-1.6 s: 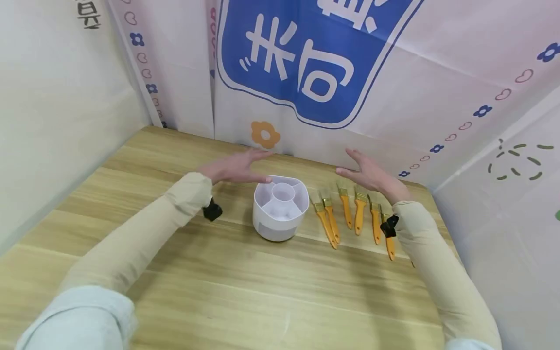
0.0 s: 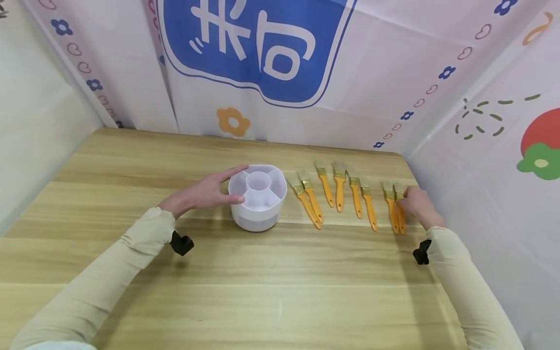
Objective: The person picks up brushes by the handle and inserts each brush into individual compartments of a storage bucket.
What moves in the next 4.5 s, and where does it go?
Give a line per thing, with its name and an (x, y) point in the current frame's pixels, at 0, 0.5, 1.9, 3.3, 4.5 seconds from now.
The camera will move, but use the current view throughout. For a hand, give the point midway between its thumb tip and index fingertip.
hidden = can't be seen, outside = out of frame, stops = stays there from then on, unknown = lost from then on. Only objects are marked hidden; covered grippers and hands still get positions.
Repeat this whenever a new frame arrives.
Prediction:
orange-handled paintbrush: (401, 210) (399, 208) (388, 202) (353, 191) (316, 186)

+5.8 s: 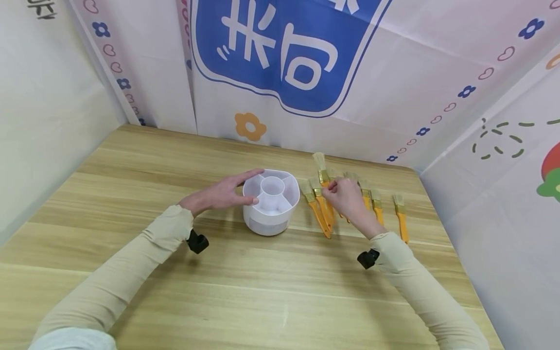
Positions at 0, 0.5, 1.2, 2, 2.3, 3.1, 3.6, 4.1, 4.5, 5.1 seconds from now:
orange-handled paintbrush: (326, 186) (321, 179) (317, 170) (310, 165) (302, 170) (288, 184) stops
right hand: (318, 190) (312, 184) (309, 174) (300, 172) (293, 178) (281, 195) (280, 198) (280, 198) (280, 198) (287, 189)

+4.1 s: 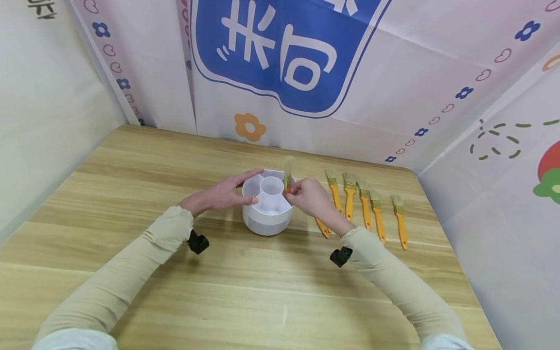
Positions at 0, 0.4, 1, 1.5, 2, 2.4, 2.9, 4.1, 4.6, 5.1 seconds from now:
orange-handled paintbrush: (321, 227) (321, 227) (321, 227) (321, 227) (321, 227) (321, 227) (321, 227) (307, 199) (308, 199) (312, 200)
right hand: (279, 198) (279, 197) (286, 189) (298, 191) (309, 193) (314, 197) (312, 199) (306, 211) stops

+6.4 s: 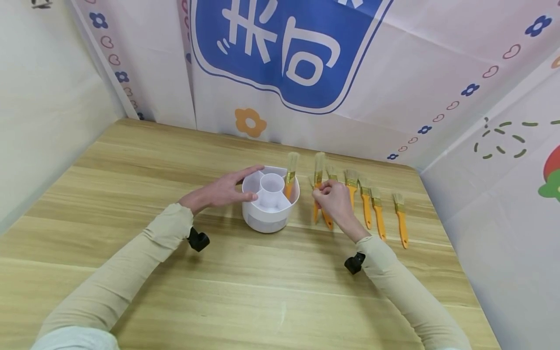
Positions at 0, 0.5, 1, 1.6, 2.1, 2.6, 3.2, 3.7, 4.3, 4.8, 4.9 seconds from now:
orange-handled paintbrush: (318, 187) (316, 182) (314, 175) (311, 165) (313, 160) (305, 168) (295, 178) stops
right hand: (310, 191) (307, 187) (304, 181) (302, 170) (303, 166) (295, 174) (285, 186) (283, 190) (280, 194) (284, 189) (285, 189)

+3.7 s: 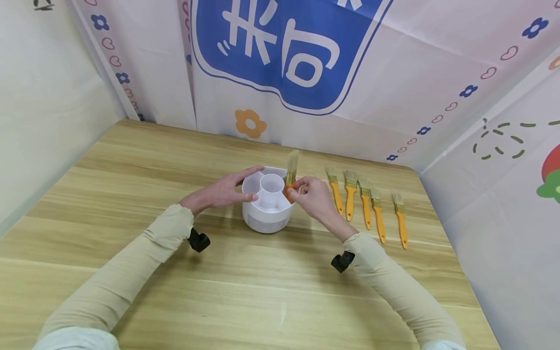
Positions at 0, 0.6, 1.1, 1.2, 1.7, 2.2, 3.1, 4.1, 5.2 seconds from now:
right hand: (283, 190) (280, 194) (284, 190) (285, 190) (295, 188) (318, 195) (357, 203) (395, 218) (393, 220)

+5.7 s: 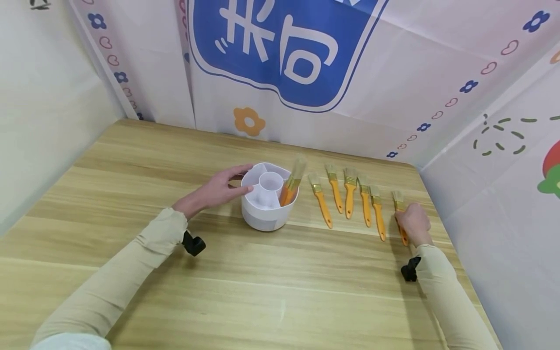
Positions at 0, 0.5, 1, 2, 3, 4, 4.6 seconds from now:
orange-handled paintbrush: (291, 182) (287, 193) (286, 195) (265, 198) stops
orange-handled paintbrush: (295, 185) (291, 196) (289, 198) (269, 202) stops
orange-handled paintbrush: (401, 215) (400, 215) (400, 215) (401, 212) (394, 196) (373, 187) (360, 183)
right hand: (393, 218) (392, 218) (392, 218) (394, 217) (386, 197) (365, 189) (352, 187)

